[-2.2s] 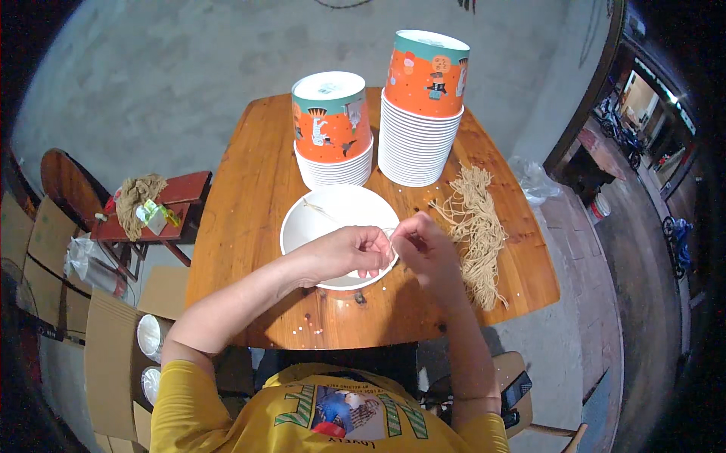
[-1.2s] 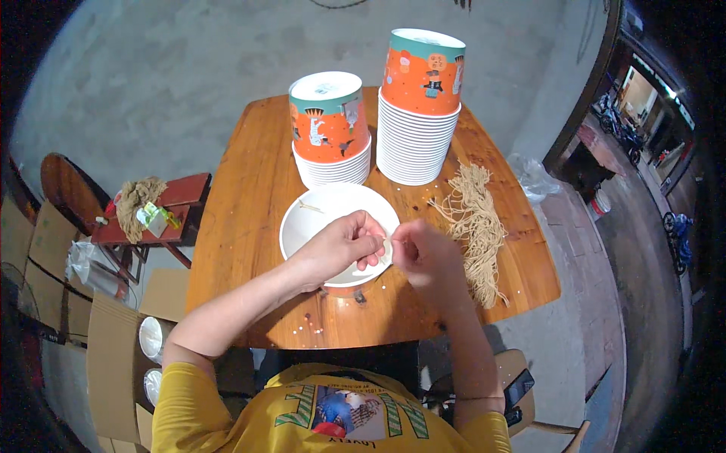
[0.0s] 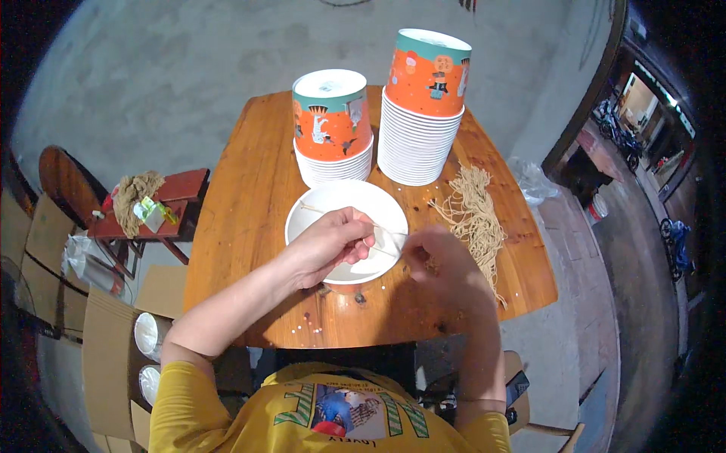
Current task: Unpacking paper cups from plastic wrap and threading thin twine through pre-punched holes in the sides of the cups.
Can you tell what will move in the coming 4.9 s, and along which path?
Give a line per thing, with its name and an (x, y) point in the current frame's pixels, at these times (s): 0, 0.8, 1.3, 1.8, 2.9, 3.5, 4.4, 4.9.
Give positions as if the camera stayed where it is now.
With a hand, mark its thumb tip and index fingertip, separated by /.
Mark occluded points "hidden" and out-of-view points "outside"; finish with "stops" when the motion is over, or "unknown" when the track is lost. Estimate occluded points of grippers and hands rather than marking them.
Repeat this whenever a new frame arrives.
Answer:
orange Halloween paper cup: (346, 228) (350, 230) (349, 228) (365, 228) (359, 226) (362, 226) (373, 228) (368, 225)
piece of thin twine: (383, 231) (395, 232) (395, 226) (406, 223) (407, 232) (413, 237) (412, 244) (403, 248)
left hand: (370, 225)/(369, 227) (399, 251)/(408, 243) (400, 250)/(407, 246) (406, 243)/(408, 252) (411, 226)/(422, 226) (410, 230)/(408, 240) (401, 250)/(405, 240) (401, 253)/(402, 237)
right hand: (413, 257)/(410, 246) (392, 234)/(393, 222) (389, 232)/(391, 217) (410, 224)/(413, 213) (416, 241)/(418, 232) (411, 256)/(419, 246) (426, 259)/(417, 250) (409, 258)/(417, 246)

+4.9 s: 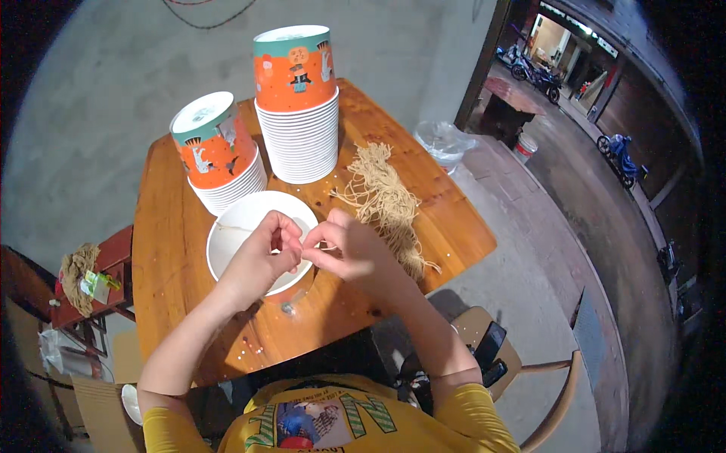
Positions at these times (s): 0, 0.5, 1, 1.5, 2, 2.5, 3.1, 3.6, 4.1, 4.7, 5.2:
left hand: (301, 255)/(297, 239) (298, 250)/(295, 238) (297, 259)/(298, 245) (297, 264)/(301, 254) (293, 257)/(294, 252) (295, 259)/(294, 253) (299, 256)/(296, 256) (301, 254)/(295, 235) (302, 250)/(295, 229) (304, 255)/(299, 253) (303, 251)/(305, 256)
right hand: (310, 257)/(315, 243) (307, 258)/(314, 249) (305, 262)/(311, 258) (312, 258)/(319, 256) (312, 259)/(316, 254) (311, 259)/(317, 255) (311, 262)/(317, 257) (318, 249)/(322, 247) stops

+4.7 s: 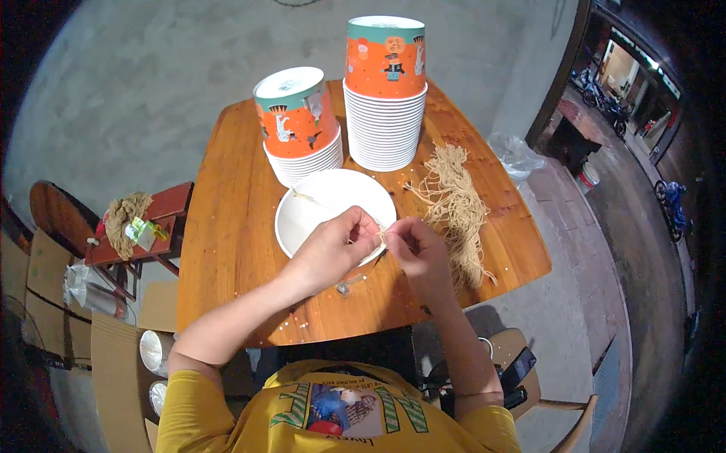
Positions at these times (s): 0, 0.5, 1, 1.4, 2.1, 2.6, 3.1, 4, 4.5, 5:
left hand: (376, 239)/(370, 236) (376, 235)/(375, 240) (377, 235)/(378, 242) (378, 234)/(381, 243) (386, 246)/(385, 243) (377, 240)/(381, 237) (382, 246)/(385, 241) (380, 242)/(379, 238) stops

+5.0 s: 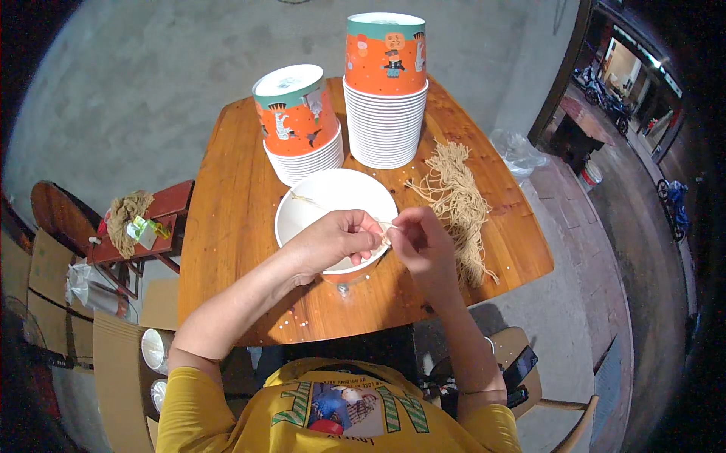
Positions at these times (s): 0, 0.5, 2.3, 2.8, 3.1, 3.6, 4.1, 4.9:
left hand: (378, 241)/(379, 240) (380, 238)/(379, 239) (378, 243)/(377, 242) (379, 243)/(380, 242) (379, 244)/(379, 244) (381, 242)/(382, 243) (375, 249)/(372, 243) (366, 243)/(361, 238)

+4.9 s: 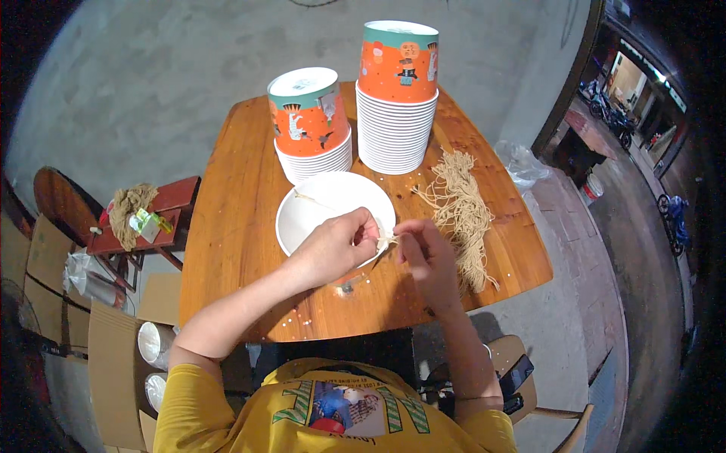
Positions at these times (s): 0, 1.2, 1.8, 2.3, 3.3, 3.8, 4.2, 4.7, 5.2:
orange Halloween paper cup: (335, 220) (328, 221) (319, 219) (320, 217) (288, 62) (220, 132) (254, 154) (238, 153) (238, 153)
orange Halloween paper cup: (309, 112) (309, 112) (309, 112) (309, 112) (309, 112) (309, 112) (304, 113) (295, 76) (341, 89)
piece of thin twine: (386, 239) (359, 207) (339, 201) (339, 201) hidden hidden hidden (217, 180) (217, 180)
left hand: (373, 244)/(368, 239) (311, 271)/(310, 262) (319, 249)/(312, 250) (320, 267)/(313, 254) (236, 67)/(246, 69) (192, 149)/(203, 144) (229, 167)/(236, 166) (217, 163)/(218, 160) (263, 122)/(279, 125)
right hand: (400, 237)/(400, 231) (371, 227)/(369, 221) (337, 216)/(339, 214) (336, 210)/(343, 210) (355, 93)/(340, 95) (320, 105)/(324, 92) (320, 101)/(322, 93) (332, 64)/(334, 55) (412, 108)/(419, 101)

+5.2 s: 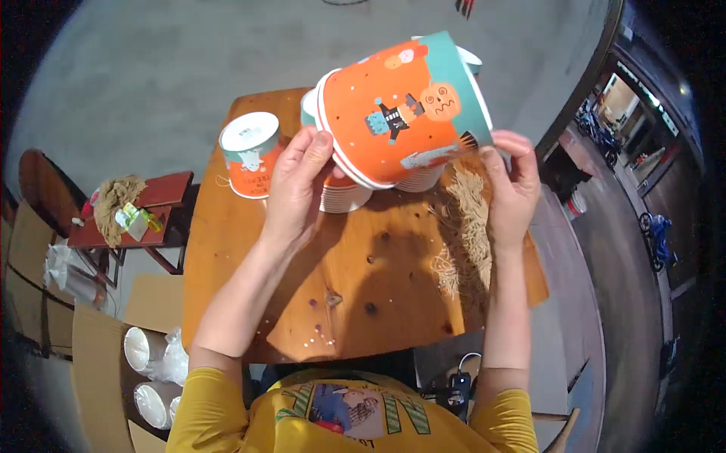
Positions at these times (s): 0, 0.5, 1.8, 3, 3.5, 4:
orange Halloween paper cup: (406, 111) (452, 183) (421, 220) stops
orange Halloween paper cup: (332, 147) (372, 183) (299, 244) (299, 244) (299, 244) (288, 243)
piece of thin twine: hidden hidden hidden (343, 316) (342, 328) (356, 298)
left hand: (320, 133)/(337, 140) (343, 156)/(354, 174) (336, 318)/(344, 297) (337, 333)/(332, 321) (340, 338)/(333, 335) (280, 295)/(284, 278)
right hand: (481, 149)/(488, 143) (497, 228)/(501, 226) (409, 313)/(414, 302) (349, 320)/(351, 302) (344, 329)/(342, 319) (361, 306)/(363, 305)

